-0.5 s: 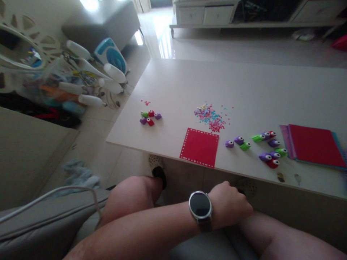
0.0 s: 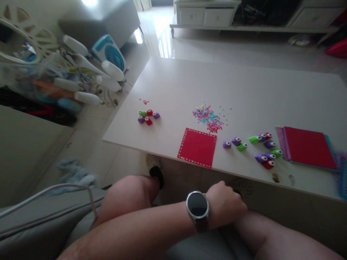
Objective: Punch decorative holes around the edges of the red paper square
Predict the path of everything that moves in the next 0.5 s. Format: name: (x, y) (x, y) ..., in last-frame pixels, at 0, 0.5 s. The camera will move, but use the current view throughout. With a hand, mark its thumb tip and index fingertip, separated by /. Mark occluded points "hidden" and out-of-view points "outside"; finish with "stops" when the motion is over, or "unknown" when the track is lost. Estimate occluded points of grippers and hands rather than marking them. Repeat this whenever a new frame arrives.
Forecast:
left hand: (237, 211)/(233, 213) (235, 203)/(231, 206)

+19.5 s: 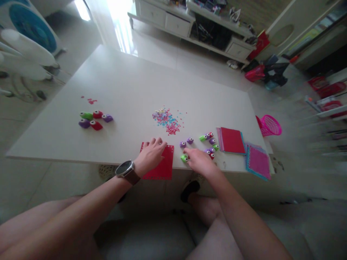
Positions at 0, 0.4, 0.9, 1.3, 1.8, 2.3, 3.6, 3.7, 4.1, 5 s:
green craft punch: (184, 157) (181, 160) (191, 148) stops
purple craft punch: (208, 152) (208, 152) (204, 153) (201, 154) (196, 151) hidden hidden hidden (199, 154) (199, 154)
right hand: (190, 160)/(184, 156) (182, 160)/(180, 159) (203, 153)/(201, 149) (203, 153)/(198, 151) (195, 153)/(194, 150) (187, 156)/(190, 153) (187, 153)/(188, 150) (186, 153)/(187, 150) (180, 162)/(182, 158) (212, 158)/(207, 153)

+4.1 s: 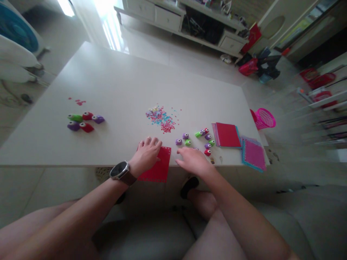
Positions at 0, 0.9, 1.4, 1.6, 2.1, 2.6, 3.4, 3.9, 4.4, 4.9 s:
red craft punch: (208, 152) (208, 152) (201, 155) (202, 151) (175, 150) (172, 151) (169, 157) stops
left hand: (157, 157)/(161, 147) (156, 157)/(160, 147) (156, 158)/(159, 148) (156, 158)/(159, 149) (155, 151)/(160, 150) (158, 152)/(164, 148) (155, 152)/(162, 148) (162, 156)/(162, 156) (161, 159)/(162, 158) (162, 159)/(162, 159)
right hand: (177, 159)/(178, 155) (209, 153)/(203, 149) (205, 158)/(201, 155) (204, 149)/(203, 148) (183, 152)/(179, 152) (181, 151)/(179, 152) (177, 157)/(173, 157) (177, 158)/(175, 158) (172, 156)/(175, 157) (171, 155)/(174, 155)

